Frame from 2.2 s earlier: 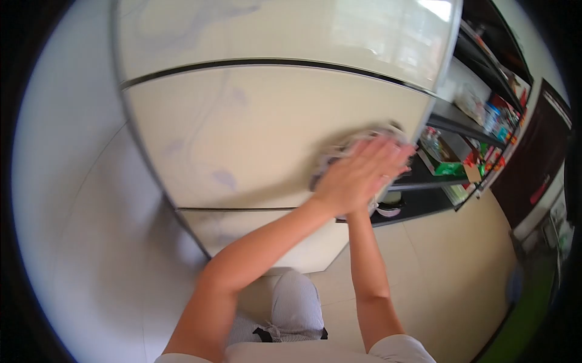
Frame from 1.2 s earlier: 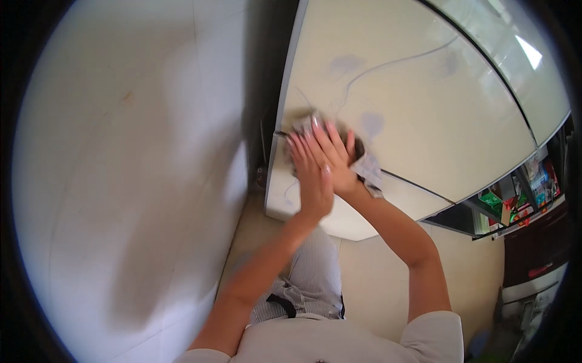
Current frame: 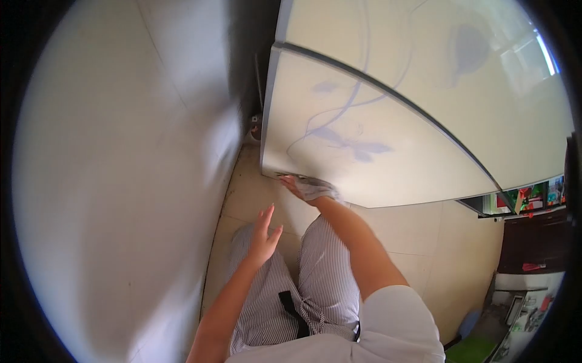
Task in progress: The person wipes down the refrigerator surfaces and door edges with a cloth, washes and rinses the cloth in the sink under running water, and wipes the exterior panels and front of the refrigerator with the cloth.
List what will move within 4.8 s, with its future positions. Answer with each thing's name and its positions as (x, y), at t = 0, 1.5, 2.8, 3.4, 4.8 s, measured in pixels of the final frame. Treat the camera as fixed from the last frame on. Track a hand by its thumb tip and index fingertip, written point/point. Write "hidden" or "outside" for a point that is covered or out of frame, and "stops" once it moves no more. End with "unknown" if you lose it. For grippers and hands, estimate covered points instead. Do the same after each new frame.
gray cleaning cloth: (313, 188) (363, 199) (401, 203) (417, 202) (357, 215)
left hand: (282, 227)/(271, 207) (335, 189)/(342, 194) (399, 202)/(402, 205) (416, 201)/(414, 201) (358, 218)/(354, 217)
right hand: (284, 184)/(283, 175) (348, 192)/(338, 187) (396, 207)/(407, 210) (407, 209)/(409, 205) (371, 216)/(370, 214)

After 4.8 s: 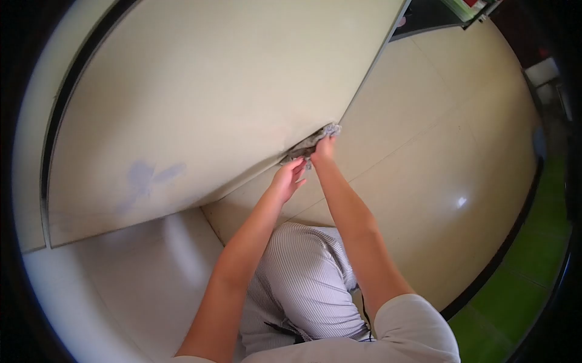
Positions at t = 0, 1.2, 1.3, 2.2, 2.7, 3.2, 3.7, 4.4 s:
gray cleaning cloth: (312, 143) (236, 159) (245, 150) hidden hidden hidden hidden hidden
left hand: (296, 158)/(299, 155) (220, 171)/(250, 160) (213, 173)/(250, 162) unknown
right hand: (326, 131)/(326, 128) (264, 144)/(250, 140) (266, 140)/(252, 136) unknown

